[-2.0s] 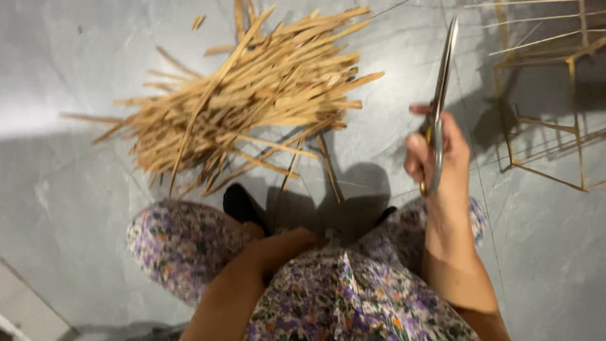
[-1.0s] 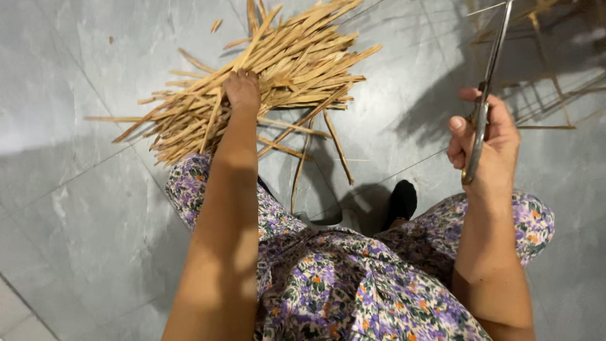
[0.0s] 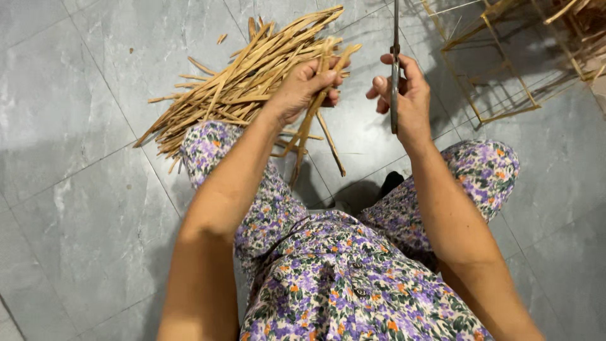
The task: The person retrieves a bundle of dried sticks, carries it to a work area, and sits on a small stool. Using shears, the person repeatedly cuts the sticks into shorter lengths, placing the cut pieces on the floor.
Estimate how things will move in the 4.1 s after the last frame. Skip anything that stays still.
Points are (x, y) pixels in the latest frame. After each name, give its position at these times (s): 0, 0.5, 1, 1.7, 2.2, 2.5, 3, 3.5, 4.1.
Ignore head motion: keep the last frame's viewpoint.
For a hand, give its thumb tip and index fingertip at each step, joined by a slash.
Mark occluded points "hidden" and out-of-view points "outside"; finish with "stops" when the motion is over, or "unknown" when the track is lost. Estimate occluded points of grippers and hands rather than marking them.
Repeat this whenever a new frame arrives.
metal shears: (395, 53) (398, 66) (409, 65) (403, 63) (380, 76) (376, 79) (373, 77) (417, 62) (408, 60)
small bunch of dried sticks: (314, 104) (264, 80) (266, 93) (267, 104) (332, 89) (343, 95) (345, 98) (348, 106) (359, 125)
left hand: (334, 71)/(343, 64) (251, 28)/(263, 28) (266, 34)/(265, 36) (311, 85)/(303, 75) (344, 55)/(346, 59) (357, 69)/(356, 69) (359, 72)/(357, 72) (366, 79)/(368, 83) (381, 90)/(375, 71)
right hand: (376, 78)/(384, 59) (383, 85)/(387, 69) (393, 85)/(398, 72) (387, 81)/(392, 70) (360, 101)/(377, 74) (357, 100)/(376, 76) (356, 98)/(371, 75) (384, 80)/(402, 65) (383, 81)/(404, 61)

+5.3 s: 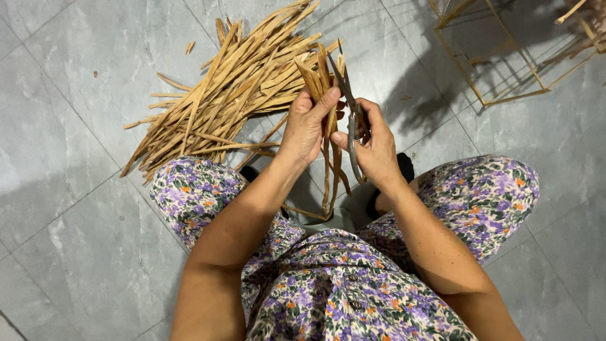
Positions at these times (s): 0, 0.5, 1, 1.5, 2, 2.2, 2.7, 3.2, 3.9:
metal shears: (352, 106) (351, 107) (384, 85) (408, 72) (421, 66) (407, 69) (347, 104) stops
small bunch of dried sticks: (329, 128) (334, 133) (332, 136) (354, 153) (351, 148) (347, 150) (327, 136) (329, 137) (329, 144)
left hand: (332, 91)/(333, 86) (336, 93)/(336, 89) (338, 96)/(342, 88) (376, 125)/(368, 92) (357, 113)/(369, 119) (354, 110)/(364, 117) (327, 89)/(328, 85) (331, 92)/(330, 91) (337, 97)/(336, 104)
right hand: (333, 136)/(355, 103) (332, 135)/(353, 103) (357, 115)/(372, 92) (376, 97)/(399, 71) (384, 93)/(398, 69) (376, 95)/(395, 70) (328, 132)/(350, 101) (327, 131)/(350, 103) (331, 135)/(353, 106)

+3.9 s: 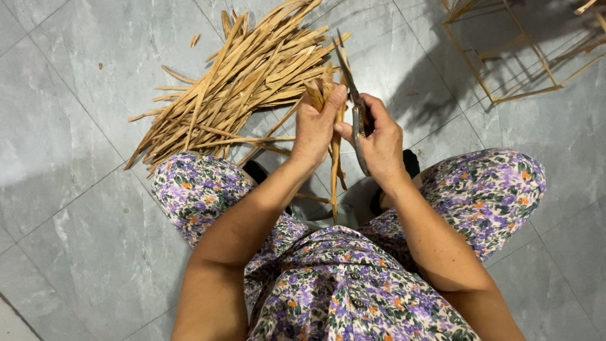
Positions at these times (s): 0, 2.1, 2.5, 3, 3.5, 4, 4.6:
metal shears: (356, 98) (395, 100) (386, 114) (389, 101) (401, 86) (397, 93) (395, 98)
small bunch of dried sticks: (333, 137) hidden (268, 129) (287, 115) (307, 66) (344, 134) (344, 149)
right hand: (336, 128)/(359, 99) (376, 127)/(388, 103) (368, 140)/(380, 115) (369, 121)/(380, 96) (376, 112)/(391, 78) (369, 126)/(392, 86) (364, 130)/(397, 92)

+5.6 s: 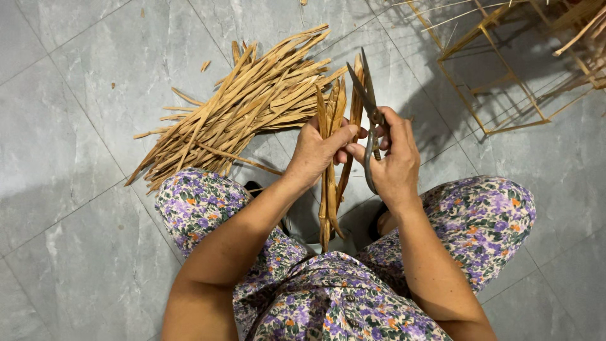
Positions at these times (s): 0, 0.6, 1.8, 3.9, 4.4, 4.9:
metal shears: (373, 115) (376, 114) (364, 122) (398, 123) (394, 130) (392, 121)
small bunch of dried sticks: (334, 156) (335, 159) (328, 154) hidden (263, 194) (303, 157)
left hand: (351, 127)/(352, 129) (352, 126)/(352, 133) (342, 118)/(336, 96) unknown
right hand: (348, 147)/(381, 109) (347, 147)/(382, 108) (339, 157)/(371, 116) (374, 145)/(391, 127) (372, 152)/(388, 129) (372, 143)/(385, 124)

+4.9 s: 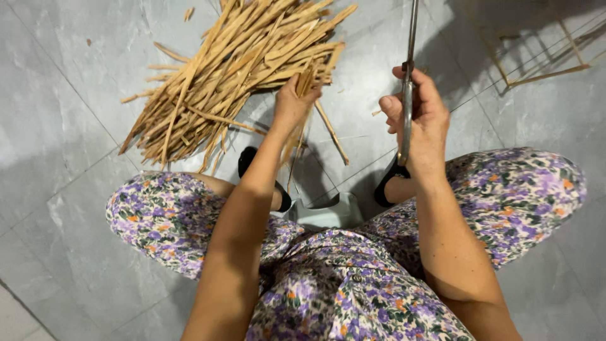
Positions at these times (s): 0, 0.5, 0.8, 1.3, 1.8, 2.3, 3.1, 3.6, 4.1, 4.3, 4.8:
metal shears: (408, 68) (422, 56) (394, 75) (358, 99) (357, 102) (354, 102) (390, 81) (377, 82) (367, 76) (377, 71) (388, 75)
small bunch of dried sticks: (299, 118) (328, 138) (322, 128) (314, 122) (314, 121) (312, 122) (213, 138) (241, 149) (219, 151) (243, 140) (297, 120)
left hand: (321, 89)/(313, 78) (357, 131)/(353, 117) (347, 104)/(344, 95) (332, 95)/(333, 87) (332, 95)/(332, 89) (330, 95)/(328, 87) (280, 109)/(279, 102) (273, 123)/(271, 119) (270, 143)/(271, 143) (287, 127)/(281, 122) (312, 99)/(308, 81)
right hand: (381, 99)/(398, 72) (381, 90)/(404, 61) (359, 110)/(387, 71) (334, 134)/(367, 88) (332, 135)/(363, 93) (336, 132)/(360, 94) (367, 111)/(378, 89) (357, 109)/(366, 86) (349, 105)/(357, 80) (356, 98)/(365, 74) (358, 111)/(385, 68)

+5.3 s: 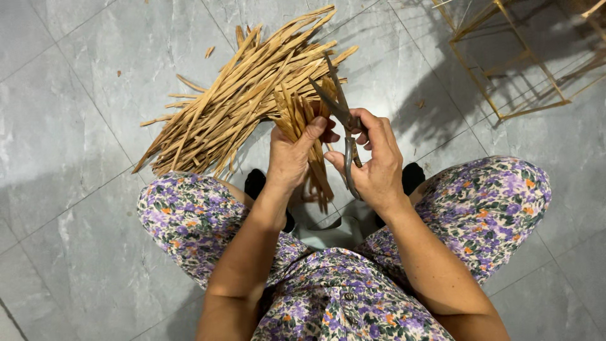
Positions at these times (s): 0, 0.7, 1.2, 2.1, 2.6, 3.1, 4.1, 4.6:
metal shears: (350, 122) (348, 125) (366, 110) (330, 105) (355, 77) (394, 34) (333, 58) (485, 42)
small bunch of dried sticks: (311, 150) (324, 156) (324, 153) (303, 111) (366, 113) (385, 77) (184, 59) (167, 75)
left hand: (322, 121)/(324, 111) (328, 125)/(332, 120) (330, 120)/(334, 112) (227, 62)/(250, 55) (382, 130)/(378, 126) (313, 64)/(304, 31) (38, 20)/(78, 32) outside
right hand: (326, 155)/(354, 110) (327, 156)/(352, 117) (339, 142)/(355, 113) (316, 135)/(317, 130) unknown

